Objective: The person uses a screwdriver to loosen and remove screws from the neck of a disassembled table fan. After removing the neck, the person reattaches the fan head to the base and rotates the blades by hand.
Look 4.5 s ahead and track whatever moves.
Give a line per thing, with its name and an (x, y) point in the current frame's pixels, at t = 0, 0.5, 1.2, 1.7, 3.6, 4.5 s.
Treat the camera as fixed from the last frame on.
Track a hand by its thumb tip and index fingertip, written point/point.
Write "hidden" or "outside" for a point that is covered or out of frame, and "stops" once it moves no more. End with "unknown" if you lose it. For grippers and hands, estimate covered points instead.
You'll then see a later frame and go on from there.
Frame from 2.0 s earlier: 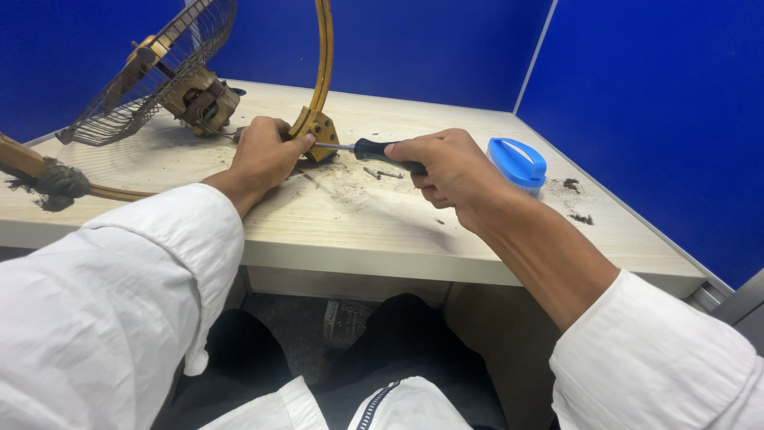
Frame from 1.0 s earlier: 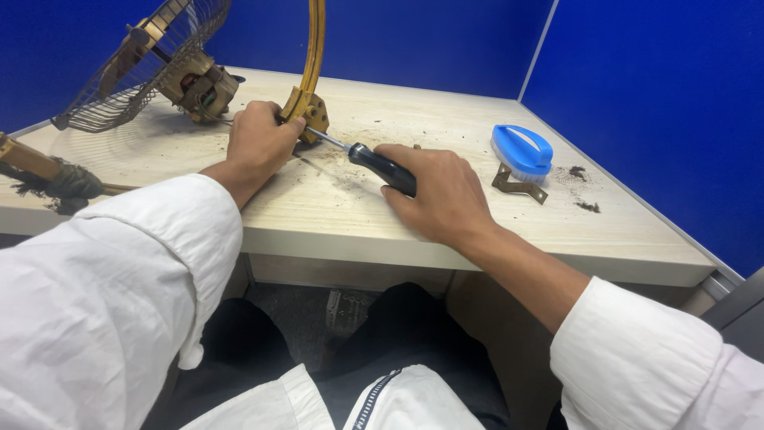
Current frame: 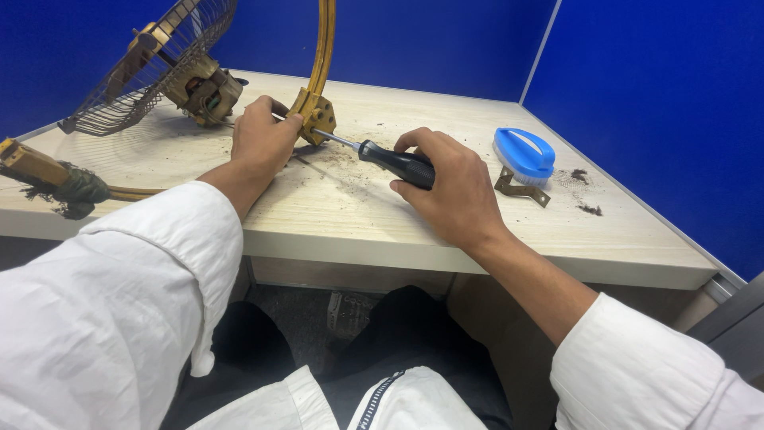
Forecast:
black-handled screwdriver: (378, 155) (427, 137) (421, 155) (419, 156) (311, 170) (311, 170)
curved yellow fan neck: (309, 116) (309, 117) (312, 121) (322, 126) (319, 130) (337, 130)
fan head with wire guard and blades: (167, 62) (167, 62) (167, 62) (167, 62) (128, 78) (228, 65)
left hand: (296, 118)/(283, 118) (291, 115)/(284, 113) (299, 123)/(289, 116) (315, 125)/(295, 122) (214, 49)/outside (318, 125)/(317, 116)
right hand: (393, 186)/(402, 156) (442, 153)/(451, 149) (430, 167)/(443, 156) (429, 167)/(442, 158) (448, 153)/(450, 158) (442, 157)/(444, 147)

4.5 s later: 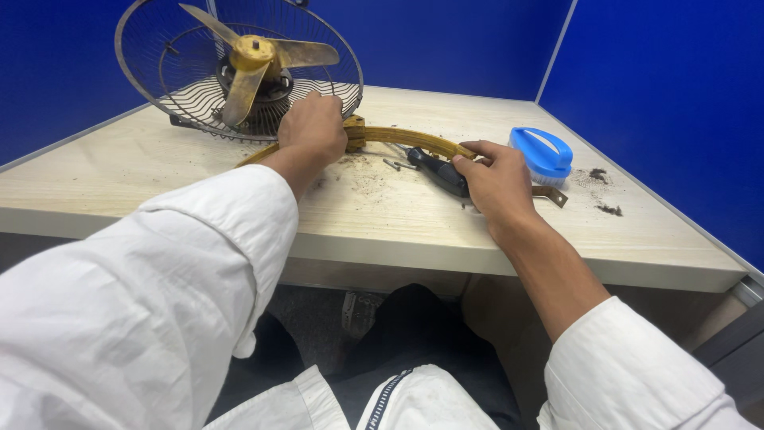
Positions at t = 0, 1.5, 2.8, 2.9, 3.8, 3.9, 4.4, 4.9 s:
curved yellow fan neck: (353, 133) (268, 142) (192, 131) (157, 132) (81, 97) stops
fan head with wire guard and blades: (248, 72) (316, 68) (363, 78) stops
left hand: (334, 128)/(333, 119) (361, 118)/(345, 71) (148, 139)/(143, 137) (112, 141)/(108, 141) (320, 115)/(304, 105) (313, 118)/(303, 107) (303, 103)/(304, 106) (298, 100)/(299, 102)
right hand: (457, 158)/(459, 148) (389, 114)/(405, 49) (401, 163)/(408, 160) (403, 168)/(410, 166) (398, 182)/(401, 170) (396, 182)/(400, 171) (394, 105)/(405, 60) (370, 115)/(376, 53)

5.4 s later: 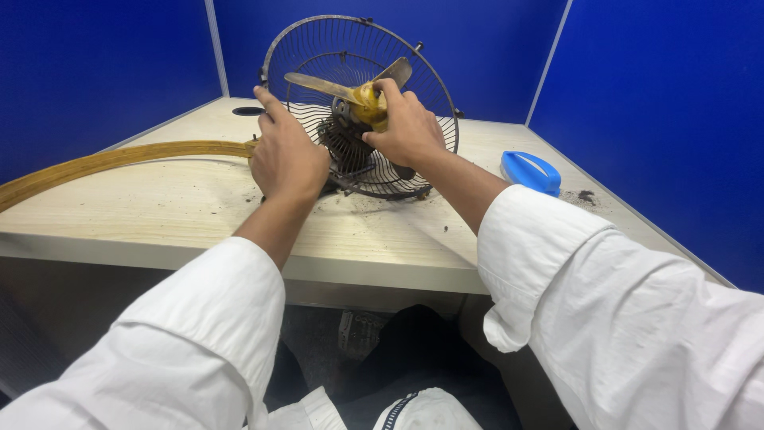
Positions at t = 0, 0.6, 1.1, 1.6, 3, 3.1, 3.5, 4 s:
left hand: (314, 148)/(248, 91) (293, 148)/(252, 89) (292, 150)/(252, 92) (306, 144)/(324, 109) (325, 166)/(354, 127) (328, 168)/(358, 126) (351, 167)/(361, 123) (381, 204)/(364, 132)
right hand: (369, 140)/(377, 87) (399, 140)/(363, 83) (361, 156)/(347, 89) (353, 144)/(348, 103) (392, 90)/(366, 109) (394, 89)/(366, 107) (390, 95)/(368, 112) (386, 94)/(373, 101)

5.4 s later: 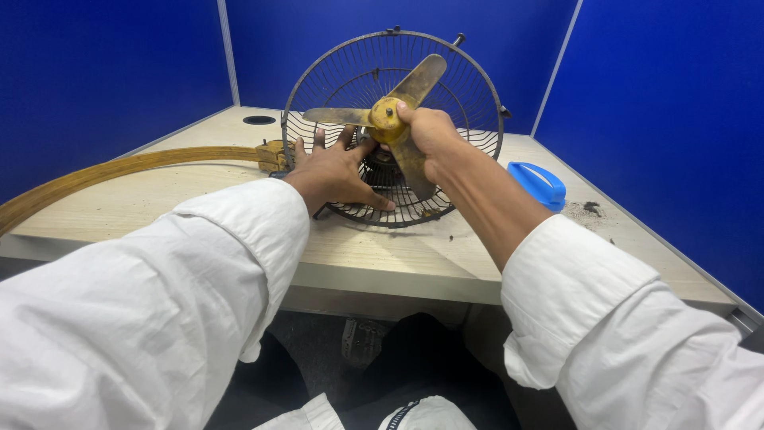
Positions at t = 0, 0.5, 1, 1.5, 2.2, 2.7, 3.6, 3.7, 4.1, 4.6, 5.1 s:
fan head with wire guard and blades: (390, 128) (391, 130) (391, 128) (393, 129) (391, 129) (391, 129) (387, 122) (389, 121) (387, 102) (387, 100) (391, 107)
left hand: (391, 216)/(376, 139) (393, 213)/(380, 139) (394, 214)/(382, 141) (398, 213)/(380, 155) (396, 202)/(394, 149) (390, 199)/(386, 143) (391, 163)/(361, 112) (382, 155)/(353, 98) (368, 142)/(336, 84) (355, 138)/(329, 93) (348, 147)/(331, 102)
right hand: (402, 101)/(389, 117) (392, 96)/(427, 94) (365, 141)/(376, 101) (389, 145)/(364, 119) (370, 140)/(391, 94) (381, 118)/(429, 65) (454, 147)/(449, 144) (451, 134)/(450, 138) (418, 94)/(430, 96) (401, 123)/(428, 93) (396, 152)/(461, 107)

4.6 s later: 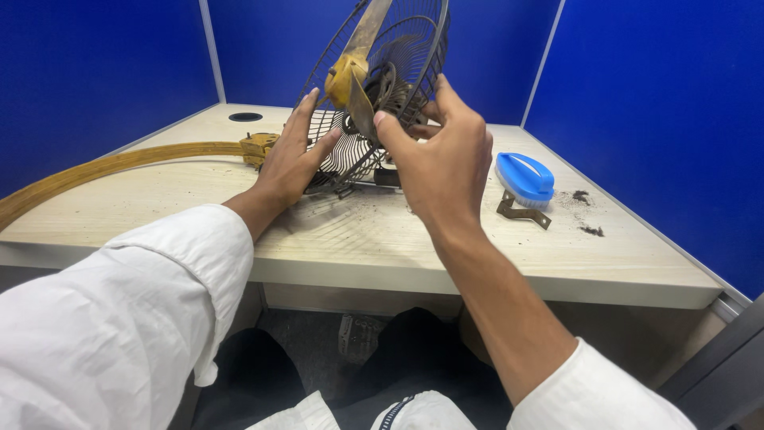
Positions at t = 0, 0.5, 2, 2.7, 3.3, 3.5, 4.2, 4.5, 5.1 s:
fan head with wire guard and blades: (370, 93) (375, 100) (381, 123) (378, 121) (383, 120) (384, 121) (382, 124) (382, 125) (382, 130)
left hand: (340, 132)/(313, 87) (334, 142)/(315, 96) (376, 111)/(357, 95) (377, 121)/(359, 98) (395, 130)/(362, 99) (402, 120)/(359, 92) (392, 105)/(371, 111) (395, 105)/(369, 113) (396, 112)/(359, 107)
right hand: (382, 116)/(409, 85) (378, 145)/(443, 98) (471, 158)/(452, 153) (364, 171)/(384, 122) (366, 170)/(395, 121) (366, 170)/(395, 120) (366, 165)/(395, 117) (366, 172)/(397, 121) (367, 173)/(400, 120)

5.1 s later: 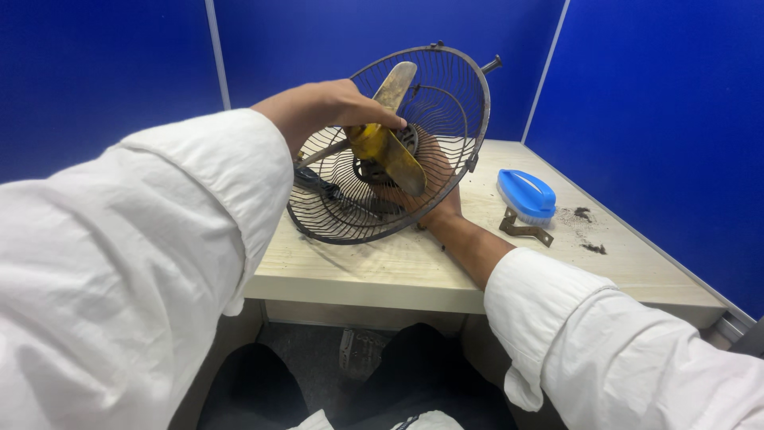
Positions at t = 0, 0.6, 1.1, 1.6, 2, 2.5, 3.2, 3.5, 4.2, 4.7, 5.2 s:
fan head with wire guard and blades: (384, 145) (385, 144) (390, 141) (394, 138) (394, 138) (396, 138) stops
left hand: (399, 127)/(362, 122) (394, 100)/(385, 126) (383, 96)/(382, 123) (370, 101)/(385, 137) (370, 106)/(389, 128) (371, 108)/(391, 127) (381, 103)/(381, 140) (396, 111)/(344, 92) (410, 134)/(381, 116) (406, 137)/(390, 112) (417, 122)/(395, 109)
right hand: (369, 186)/(402, 135) (355, 191)/(373, 142) (370, 188)/(402, 153) (370, 184)/(411, 133) (376, 180)/(415, 135) (393, 161)/(417, 135) (386, 170)/(410, 132) (377, 176)/(402, 132) (385, 167)/(404, 137) (376, 177)/(416, 132) (377, 171)/(415, 130)

